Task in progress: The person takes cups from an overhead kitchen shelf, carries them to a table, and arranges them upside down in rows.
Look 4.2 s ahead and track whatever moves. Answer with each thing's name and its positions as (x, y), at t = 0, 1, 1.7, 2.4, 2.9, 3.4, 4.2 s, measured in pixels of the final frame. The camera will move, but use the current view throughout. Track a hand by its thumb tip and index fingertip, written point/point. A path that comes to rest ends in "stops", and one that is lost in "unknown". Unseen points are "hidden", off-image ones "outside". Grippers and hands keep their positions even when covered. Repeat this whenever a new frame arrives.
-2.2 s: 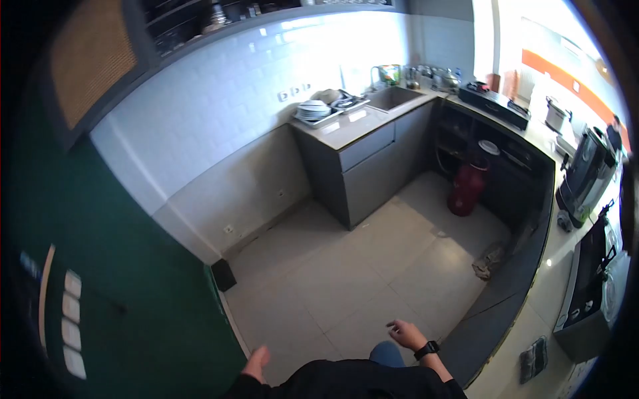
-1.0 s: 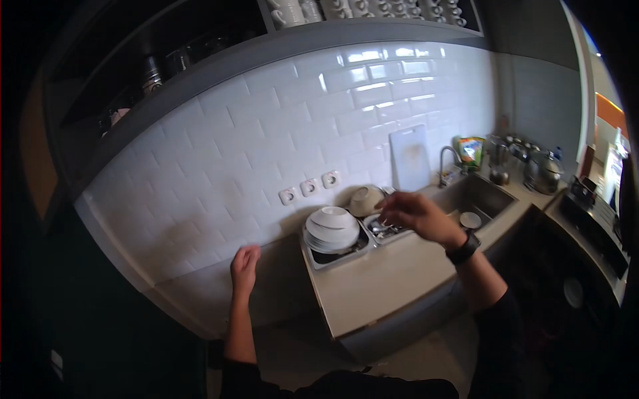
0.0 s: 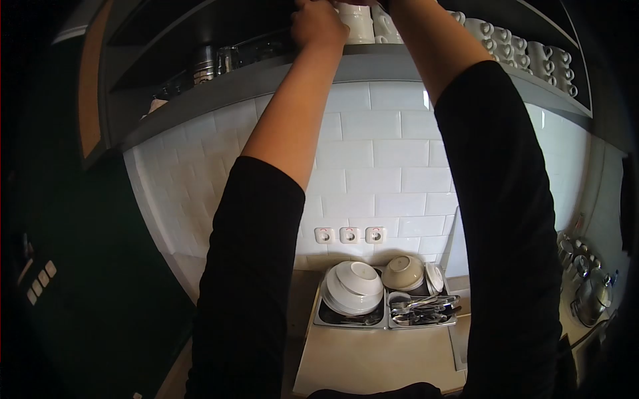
white ceramic cup: hidden hidden hidden hidden (333, 195) (333, 341) outside
white ceramic cup: (353, 8) (367, 9) (342, 3) (338, 84) (331, 211) (338, 366) outside
white ceramic cup: (358, 30) (370, 31) (352, 19) (350, 113) (342, 236) (346, 373) outside

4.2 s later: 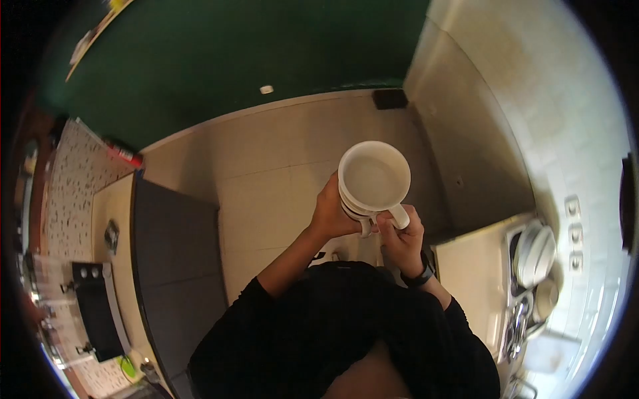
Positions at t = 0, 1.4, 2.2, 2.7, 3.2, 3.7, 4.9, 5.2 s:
white ceramic cup: (374, 178) (126, 117) (89, 136) (70, 183) (61, 221) (61, 265) (99, 384) outside
white ceramic cup: (357, 209) (131, 120) (92, 136) (73, 177) (63, 213) (61, 257) (95, 377) outside
white ceramic cup: (360, 219) (134, 118) (94, 134) (74, 175) (64, 217) (61, 254) hidden hidden
left hand: (376, 222)/(354, 171) (142, 117)/(129, 124) (98, 133)/(89, 142) (76, 177)/(73, 186) (67, 215)/(64, 225) (63, 257)/(63, 265) (97, 376)/(99, 382) outside
right hand: (377, 219)/(381, 214) (129, 111)/(129, 108) (91, 129)/(91, 129) (70, 173)/(69, 175) (59, 211)/(58, 213) (58, 254)/(58, 258) (93, 377)/(94, 379) outside

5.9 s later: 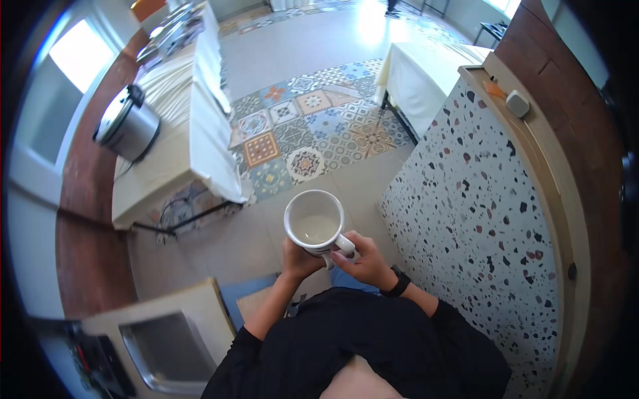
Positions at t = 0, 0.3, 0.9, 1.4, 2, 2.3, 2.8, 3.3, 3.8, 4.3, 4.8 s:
white ceramic cup: (315, 219) (307, 85) (330, 15) (378, 2) (419, 4) (428, 5) (433, 6) (453, 16) (472, 32) (481, 57) (482, 63)
white ceramic cup: (321, 252) (308, 117) (327, 32) (368, 12) (409, 9) (419, 9) (425, 8) (446, 18) (466, 34) (473, 58) (475, 67)
white ceramic cup: hidden hidden (324, 39) (364, 17) (405, 12) (415, 11) (421, 10) (442, 19) (462, 35) hidden hidden
left hand: (337, 251)/(319, 223) (322, 133)/(310, 110) (334, 42)/(331, 35) (368, 21)/(374, 18) (407, 15)/(415, 14) (415, 12)/(424, 14) (420, 10)/(429, 13) (440, 19)/(450, 23) (459, 34)/(468, 40) (470, 60)/(476, 62) (469, 68)/(475, 70)
right hand: (332, 257)/(332, 247) (317, 116)/(320, 110) (328, 33)/(330, 31) (369, 9)/(373, 10) (409, 7)/(413, 9) (417, 6)/(419, 7) (423, 6)/(424, 7) (443, 15)/(444, 16) (463, 29)/(464, 31) (471, 55)/(473, 57) (472, 59)/(475, 60)

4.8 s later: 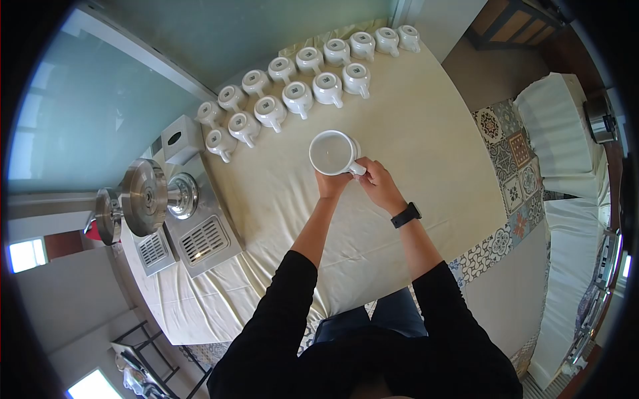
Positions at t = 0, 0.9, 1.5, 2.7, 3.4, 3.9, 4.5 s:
white ceramic cup: (332, 153) (327, 167) (324, 168) (386, 69) stops
left hand: (355, 169)/(343, 155) (328, 178)/(310, 151) (299, 163)/(301, 154) (315, 189)/(299, 181) stops
right hand: (359, 177)/(355, 164) (345, 191)/(346, 185) (345, 183)/(347, 161) (377, 80)/(389, 56) (384, 72)/(393, 64) (371, 105)/(378, 94) (349, 152)/(350, 124)

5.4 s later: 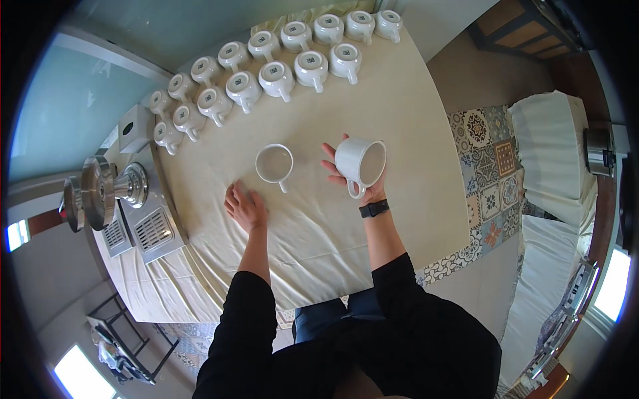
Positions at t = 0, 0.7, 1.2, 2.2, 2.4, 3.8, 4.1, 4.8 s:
white ceramic cup: (360, 162) (385, 60) (375, 51) stops
white ceramic cup: (275, 164) (275, 164) (275, 164) (275, 164) (275, 163) (411, 52) (407, 49) (407, 55)
left hand: (251, 191)/(238, 182) (250, 190)/(237, 181) (251, 190)/(238, 180) (246, 175)/(243, 169) (266, 166)/(264, 164) (345, 179)/(342, 160) unknown
right hand: (384, 142)/(343, 133) (378, 62)/(399, 43) (365, 62)/(377, 37) (304, 139)/(307, 129) (296, 159)/(292, 153) (398, 62)/(411, 41) (395, 59)/(407, 37) (391, 191)/(404, 170)

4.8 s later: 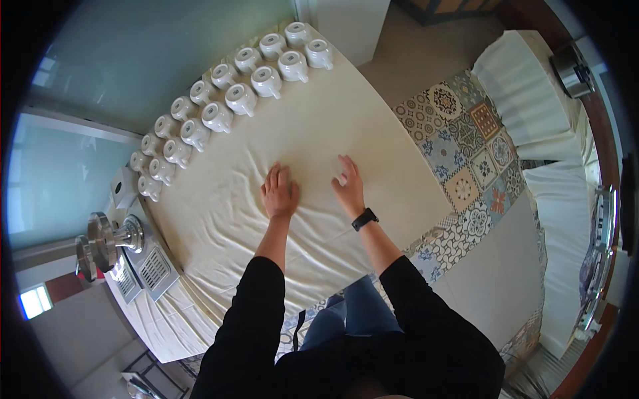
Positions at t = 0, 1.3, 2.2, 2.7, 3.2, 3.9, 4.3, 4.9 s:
left hand: (292, 183)/(285, 167) (484, 222)/(481, 213) (467, 39)/(463, 41) (419, 23)/(417, 31) outside outside outside outside
right hand: (336, 179)/(341, 156) (523, 259)/(523, 254) (524, 66)/(521, 65) outside outside outside outside outside

